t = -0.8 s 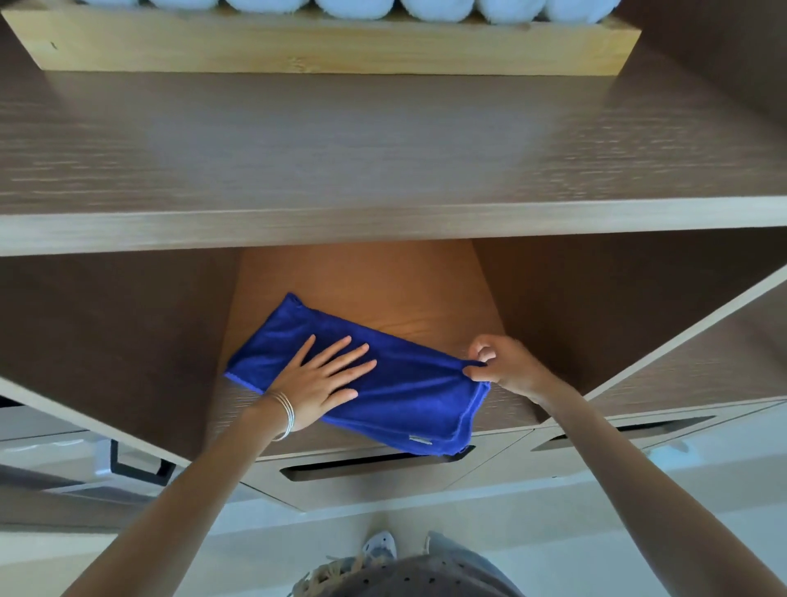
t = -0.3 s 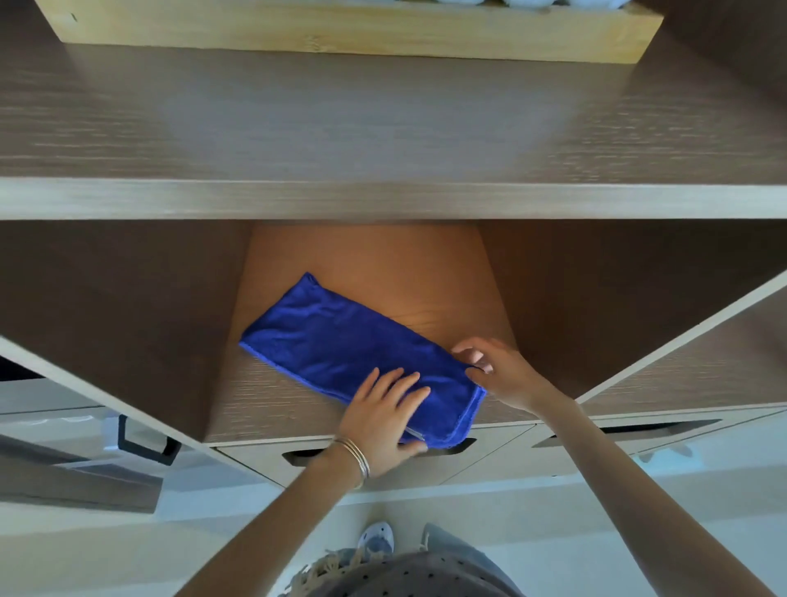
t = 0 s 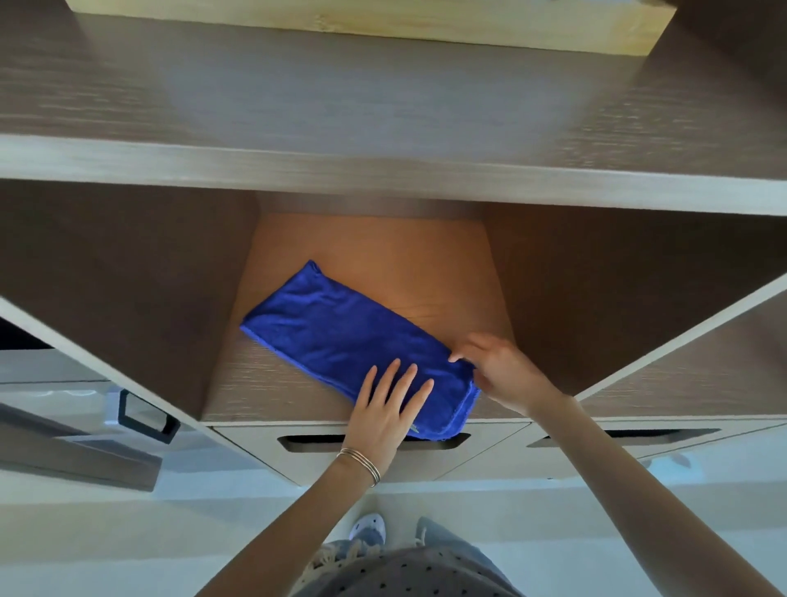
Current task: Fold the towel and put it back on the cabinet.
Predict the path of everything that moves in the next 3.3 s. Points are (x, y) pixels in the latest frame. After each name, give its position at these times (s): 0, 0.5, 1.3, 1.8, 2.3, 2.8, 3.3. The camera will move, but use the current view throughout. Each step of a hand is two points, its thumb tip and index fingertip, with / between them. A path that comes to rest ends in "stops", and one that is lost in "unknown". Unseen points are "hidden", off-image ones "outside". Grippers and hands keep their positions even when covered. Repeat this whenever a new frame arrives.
blue towel: (362, 348) (359, 346) (360, 376) (360, 372) (449, 347) (455, 295) (460, 265)
left hand: (394, 442)/(422, 398) (394, 411)/(403, 388) (309, 349)/(304, 353) (373, 402)/(361, 356) (437, 363)/(440, 318) (429, 329)/(440, 300) (434, 318)/(440, 283)
right hand: (481, 366)/(453, 359) (467, 414)/(453, 385) (367, 318)/(369, 316) (393, 380)/(381, 347) (477, 366)/(477, 333) (480, 338)/(465, 306) (484, 321)/(476, 290)

